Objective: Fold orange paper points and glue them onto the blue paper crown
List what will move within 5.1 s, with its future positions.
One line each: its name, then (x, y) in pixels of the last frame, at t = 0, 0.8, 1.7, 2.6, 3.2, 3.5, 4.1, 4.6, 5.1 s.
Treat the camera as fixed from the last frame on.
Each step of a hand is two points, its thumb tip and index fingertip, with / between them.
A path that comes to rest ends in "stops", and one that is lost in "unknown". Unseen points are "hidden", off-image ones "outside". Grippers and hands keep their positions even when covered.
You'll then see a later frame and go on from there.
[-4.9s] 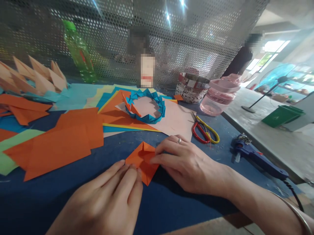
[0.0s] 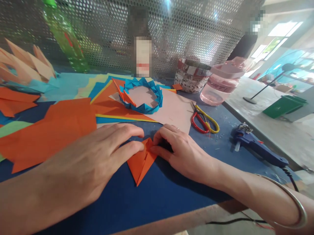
folded orange paper point: (141, 161) (140, 161) (140, 160) (142, 160) (147, 158) (141, 140) (140, 137) (140, 142) (141, 147)
left hand: (116, 152)/(141, 150) (130, 153)/(148, 143) (134, 143)/(142, 134) (135, 146)/(142, 137) (133, 151)/(143, 155) (129, 139)/(135, 136) (132, 145)/(136, 141) (133, 150)/(136, 147) (138, 159)/(144, 159)
right hand: (154, 148)/(157, 147) (154, 147)/(150, 145) (154, 147)/(151, 138) (156, 147)/(151, 140) (156, 142)/(151, 135) (151, 155)/(153, 151) (157, 146)/(150, 148) (156, 146)/(152, 148) (153, 151)/(151, 156)

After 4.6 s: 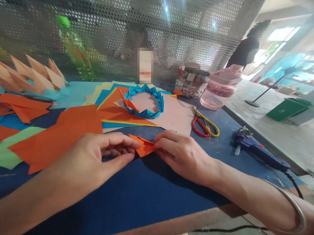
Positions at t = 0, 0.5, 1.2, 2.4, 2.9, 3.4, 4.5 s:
folded orange paper point: (143, 146) (144, 150) (143, 154) (145, 152) stops
left hand: (137, 153)/(140, 150) (141, 162)/(147, 162) (146, 160)/(153, 143) (145, 151)/(139, 160) (145, 150)/(137, 161) (144, 149)/(139, 155) (135, 155)/(148, 157)
right hand: (158, 149)/(154, 151) (155, 155)/(154, 159) (159, 153)/(160, 156) (158, 149)/(163, 150) (157, 147)/(162, 149) (159, 148)/(162, 149) (163, 156)/(159, 161)

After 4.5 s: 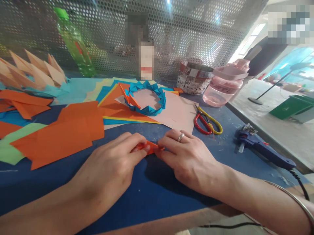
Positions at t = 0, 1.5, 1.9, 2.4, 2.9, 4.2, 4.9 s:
folded orange paper point: (147, 148) (146, 147) (144, 148) (141, 149) (143, 157) (142, 155) (155, 155)
left hand: (137, 152)/(150, 154) (132, 161)/(154, 160) (123, 158)/(134, 170) (137, 135)/(139, 131) (146, 143)/(145, 145) (147, 148)/(147, 140) (137, 156)/(159, 147)
right hand: (165, 153)/(161, 158) (169, 152)/(165, 160) (169, 153)/(166, 160) (171, 149)/(163, 158) (170, 149)/(162, 157) (149, 158)/(152, 129) (162, 142)/(159, 126)

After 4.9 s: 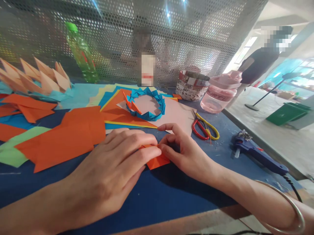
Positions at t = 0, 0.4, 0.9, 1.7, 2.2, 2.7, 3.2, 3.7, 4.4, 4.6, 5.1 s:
left hand: (138, 159)/(159, 151) (138, 162)/(151, 163) (147, 164)/(151, 166) (149, 156)/(144, 164) (148, 156)/(141, 164) (146, 154)/(150, 159) (134, 168)/(148, 167) (135, 169)/(145, 167) (134, 168)/(144, 170) stops
right hand: (162, 147)/(159, 131) (163, 152)/(156, 148) (155, 166)/(162, 166) (164, 160)/(164, 163) (162, 160)/(167, 161) (163, 161)/(164, 153) (163, 161)/(163, 153) (167, 157)/(161, 152) (158, 150)/(157, 152) (158, 150)/(160, 152) (169, 157)/(153, 161)

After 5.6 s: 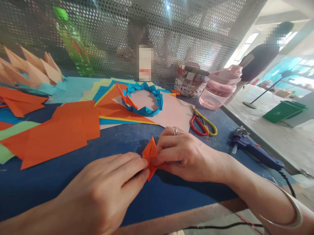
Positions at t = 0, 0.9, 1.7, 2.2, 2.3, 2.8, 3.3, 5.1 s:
folded orange paper point: (150, 158) (150, 158) (149, 159) (150, 156) (150, 156) (150, 158) (151, 157) (157, 160)
left hand: (138, 175)/(150, 177) (125, 189)/(152, 185) (129, 185)/(152, 184) (131, 180)/(154, 176) (131, 182)/(153, 177) (132, 183)/(154, 182) (134, 186)/(146, 195) unknown
right hand: (158, 165)/(156, 173) (153, 160)/(156, 163) (154, 160)/(157, 161) (154, 160)/(157, 160) (154, 160)/(157, 160) (156, 157)/(156, 154) (153, 159)/(155, 159) (157, 148)/(161, 145)

